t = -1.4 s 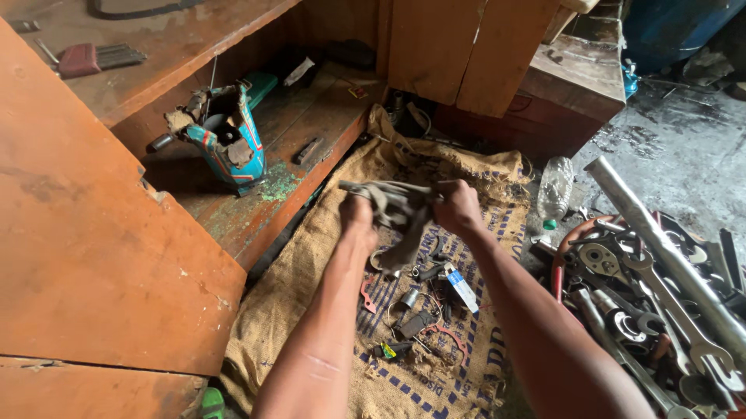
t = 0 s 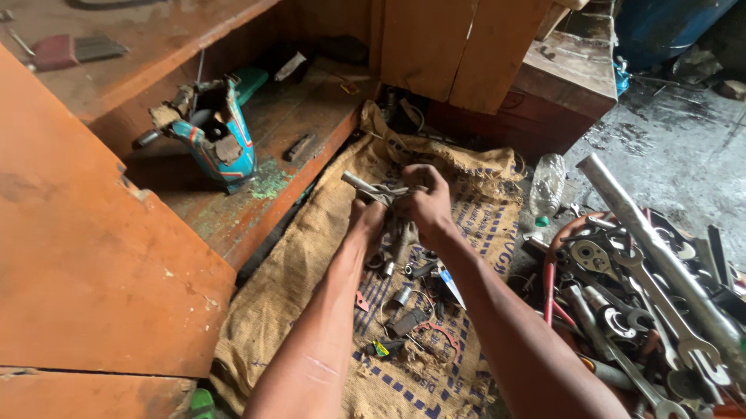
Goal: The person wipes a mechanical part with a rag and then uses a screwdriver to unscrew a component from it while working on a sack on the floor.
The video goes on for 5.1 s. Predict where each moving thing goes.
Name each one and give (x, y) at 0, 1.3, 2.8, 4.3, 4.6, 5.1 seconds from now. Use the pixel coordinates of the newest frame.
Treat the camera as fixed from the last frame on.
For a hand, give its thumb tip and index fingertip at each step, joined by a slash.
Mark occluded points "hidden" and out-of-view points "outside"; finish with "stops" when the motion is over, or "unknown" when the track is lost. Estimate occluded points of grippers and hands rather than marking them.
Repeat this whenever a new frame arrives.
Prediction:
grey cloth rag: (394, 223) (391, 222) (349, 212) (377, 233) (379, 238) (380, 239)
left hand: (390, 208)/(394, 197) (376, 183)/(394, 194) (313, 192)/(334, 180) (371, 221)/(378, 219) stops
right hand: (406, 199)/(407, 173) (509, 192)/(515, 195) (391, 271)/(411, 268) (390, 211)/(386, 208) (383, 216)/(378, 205) (396, 215)/(385, 205)

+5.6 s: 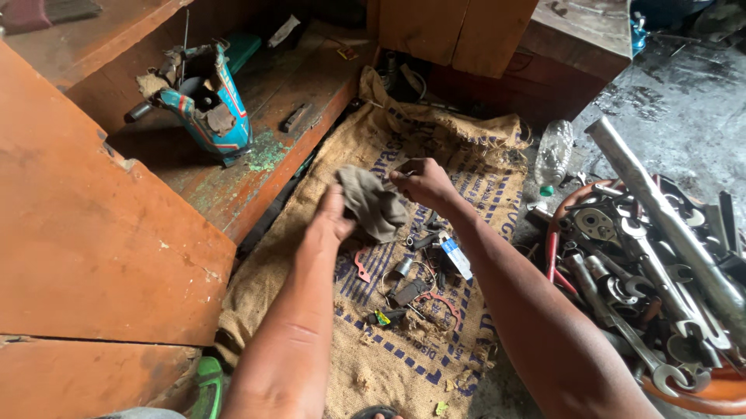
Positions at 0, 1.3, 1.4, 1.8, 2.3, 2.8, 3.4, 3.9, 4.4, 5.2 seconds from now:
grey cloth rag: (372, 204) (371, 183) (368, 187) (363, 193) (365, 189) (365, 185) (374, 188) (364, 190) (372, 189) (378, 184)
left hand: (357, 182)/(364, 185) (361, 165)/(369, 160) (353, 163)/(366, 166) (329, 164)/(351, 166) (325, 156)/(351, 152) (339, 151)/(357, 157) (364, 153)/(376, 150) (319, 157)/(346, 155) (330, 160)/(359, 157) (343, 154)/(376, 149)
right hand: (390, 177)/(394, 180) (392, 178)/(393, 197) (388, 175)/(390, 191) (390, 172)/(377, 171) (400, 165)/(403, 141) (391, 193)/(388, 173) (387, 182)/(397, 200) (387, 180)/(388, 190) (478, 188)/(477, 182) (505, 212)/(503, 209)

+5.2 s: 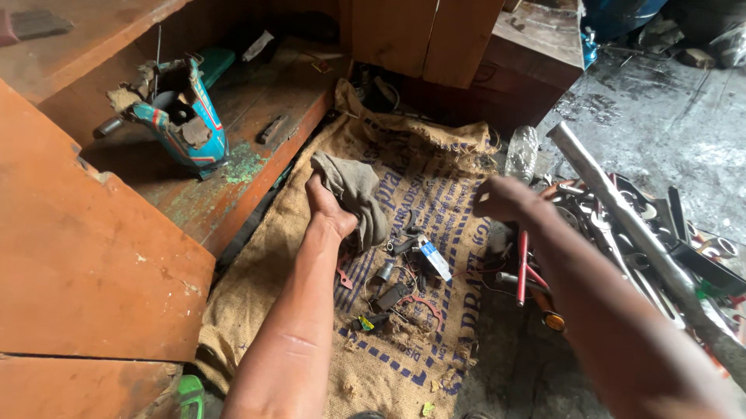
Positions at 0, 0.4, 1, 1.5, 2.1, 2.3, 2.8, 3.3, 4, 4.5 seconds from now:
grey cloth rag: (356, 192) (342, 200) (359, 198) (416, 196) (365, 187) (348, 190) (341, 194) (363, 211) (363, 220) (359, 205)
short silver socket: (386, 270) (386, 270) (386, 270) (386, 270) (386, 270) (386, 270) (376, 224) (365, 173) (360, 191) (376, 180)
left hand: (319, 164)/(351, 158) (303, 171)/(332, 165) (329, 171)/(359, 167) (372, 160)/(407, 163) (330, 158)/(360, 153) (310, 159)/(336, 155) (306, 164)/(336, 160) (355, 184)/(374, 195) (363, 194)/(369, 193) (351, 196)/(358, 183)
right hand: (477, 214)/(475, 212) (437, 246)/(432, 241) (447, 240)/(454, 241) (625, 235)/(624, 233) (494, 206)/(486, 204) (407, 247)/(400, 236) (388, 267)/(408, 249) (373, 196)/(364, 175) (366, 196)/(367, 182) (372, 185)/(373, 177)

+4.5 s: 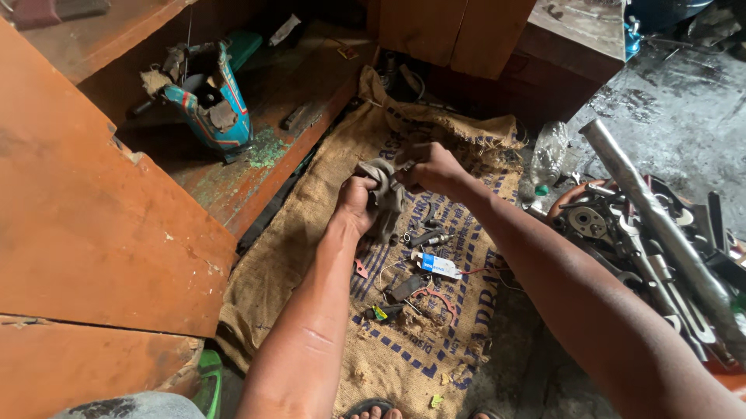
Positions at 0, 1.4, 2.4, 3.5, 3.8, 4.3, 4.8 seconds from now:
grey cloth rag: (382, 196) (382, 192) (382, 181) stops
left hand: (375, 186)/(383, 173) (375, 174)/(383, 169) (364, 152)/(377, 155) (348, 144)/(370, 141) (352, 147)/(374, 147) (353, 152)/(373, 153) (353, 154)/(376, 155)
right hand: (397, 176)/(398, 168) (398, 170)/(394, 168) (405, 157)/(419, 180) (436, 156)/(443, 178) (438, 218)/(447, 220) (414, 250)/(417, 247) (434, 260)/(437, 253)

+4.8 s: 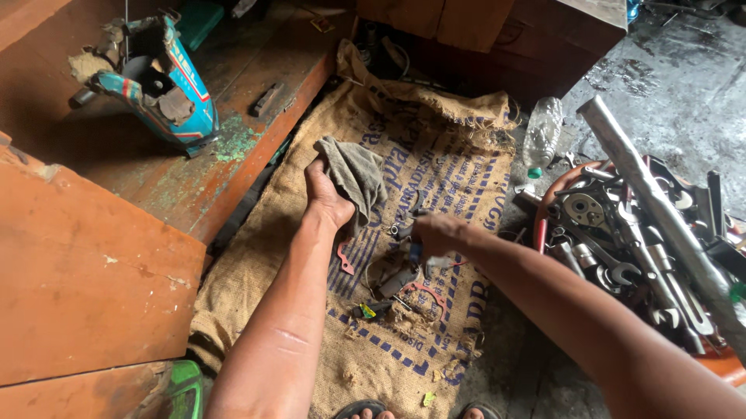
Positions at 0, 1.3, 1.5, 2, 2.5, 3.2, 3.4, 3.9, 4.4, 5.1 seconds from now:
grey cloth rag: (356, 175) (333, 152) (350, 162) (392, 199) (383, 195) (378, 205) (378, 192) (374, 171) (383, 174) (396, 179)
blue and white tube: (429, 257) (397, 228) stops
left hand: (326, 147)/(351, 148) (305, 119)/(325, 123) (336, 130)/(353, 140) (383, 181)/(394, 185) (377, 166)/(395, 175) (371, 178)/(374, 184) (365, 173)/(377, 173) (358, 140)/(377, 139) (364, 138)/(386, 138) (377, 144)/(393, 144)
right hand: (420, 255)/(423, 247) (423, 250)/(429, 250) (418, 218)/(416, 216) (397, 172)/(386, 150) (403, 145)/(397, 138) (401, 169)/(396, 170) (405, 148)/(397, 151) (533, 176)/(539, 183) (597, 245)/(574, 213) (602, 252)/(617, 242)

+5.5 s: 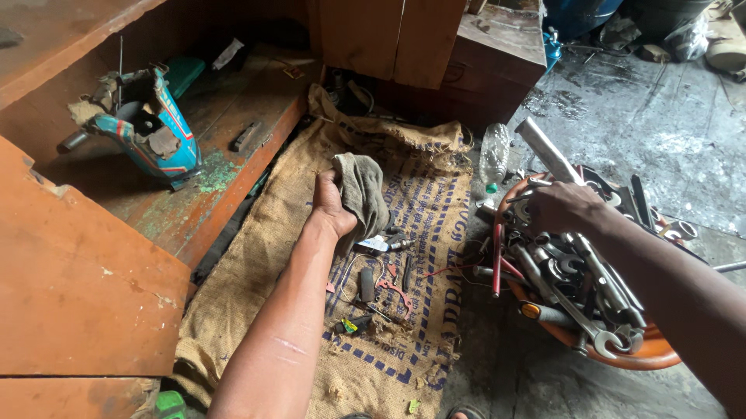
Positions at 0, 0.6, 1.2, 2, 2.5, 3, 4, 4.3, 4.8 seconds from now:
grey cloth rag: (362, 192) (357, 186) (349, 178) (360, 181) (350, 185) (347, 186) (351, 186) (382, 204) (369, 214)
left hand: (343, 162)/(359, 162) (331, 157)/(355, 158) (318, 159)/(346, 151) (332, 159)/(355, 154) (316, 160)/(341, 155) (316, 161)/(340, 156) (323, 165)/(351, 159) (374, 187)/(386, 189) (359, 190)/(369, 185)
right hand: (531, 228)/(539, 219) (495, 198)/(499, 196) (473, 209)/(475, 203) (472, 212)/(478, 208) (466, 204)/(472, 202) (466, 204)/(479, 205) (428, 168)/(431, 166) (393, 153)/(385, 148) (385, 183)/(377, 176)

